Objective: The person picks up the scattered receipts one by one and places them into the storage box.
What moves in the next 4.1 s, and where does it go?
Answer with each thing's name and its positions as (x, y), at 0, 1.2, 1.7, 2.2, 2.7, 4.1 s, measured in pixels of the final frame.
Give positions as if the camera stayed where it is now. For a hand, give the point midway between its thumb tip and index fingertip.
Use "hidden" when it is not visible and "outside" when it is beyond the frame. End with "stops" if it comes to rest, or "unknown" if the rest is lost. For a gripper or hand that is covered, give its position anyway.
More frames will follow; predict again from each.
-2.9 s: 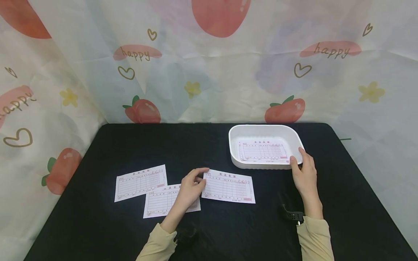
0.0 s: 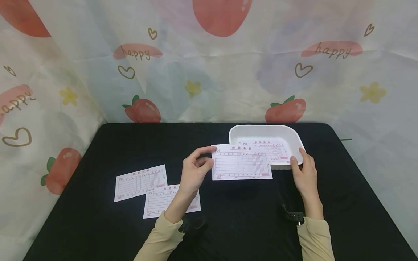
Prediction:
white receipt with red print: (241, 162) (259, 141) (262, 147) (262, 151) (259, 153) (258, 154)
left hand: (222, 155) (246, 133) (251, 139) (250, 143) (248, 144) (222, 155)

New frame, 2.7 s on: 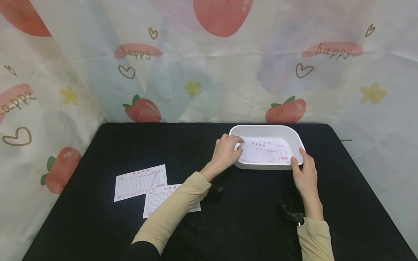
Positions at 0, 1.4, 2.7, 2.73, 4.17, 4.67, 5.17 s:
left hand: (249, 144) (222, 155) (158, 167) (157, 167) (131, 181) (132, 180) (127, 177)

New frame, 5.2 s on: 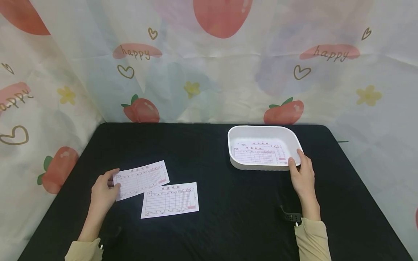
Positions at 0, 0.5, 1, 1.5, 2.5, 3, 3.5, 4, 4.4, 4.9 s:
white receipt with red print: (141, 180) (144, 177) (152, 172) (162, 166) (188, 153) (214, 144) (241, 143) (255, 144) (266, 147) (269, 152)
left hand: (126, 177) (127, 170) (137, 164) (149, 157) (173, 144) (199, 136) (228, 135) (247, 132) (257, 134) (262, 139)

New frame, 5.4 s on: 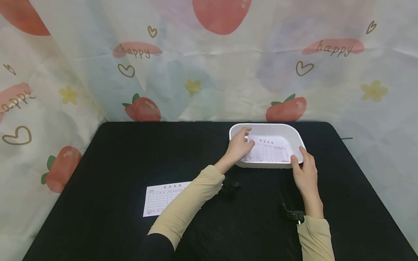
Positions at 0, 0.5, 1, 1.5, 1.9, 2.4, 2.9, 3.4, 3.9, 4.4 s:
left hand: (259, 134) (251, 134) (236, 138) (216, 150) (191, 163) (172, 177) (163, 190) stops

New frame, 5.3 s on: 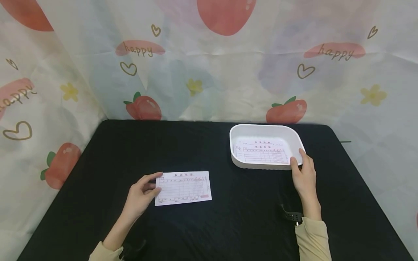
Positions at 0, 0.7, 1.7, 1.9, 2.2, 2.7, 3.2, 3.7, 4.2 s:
white receipt with red print: (183, 188) (192, 178) (212, 159) (217, 155) (231, 149) (250, 141) (254, 140) (258, 143) (260, 152)
left hand: (169, 182) (176, 173) (198, 154) (204, 150) (218, 144) (240, 133) (248, 128) (249, 130) unknown

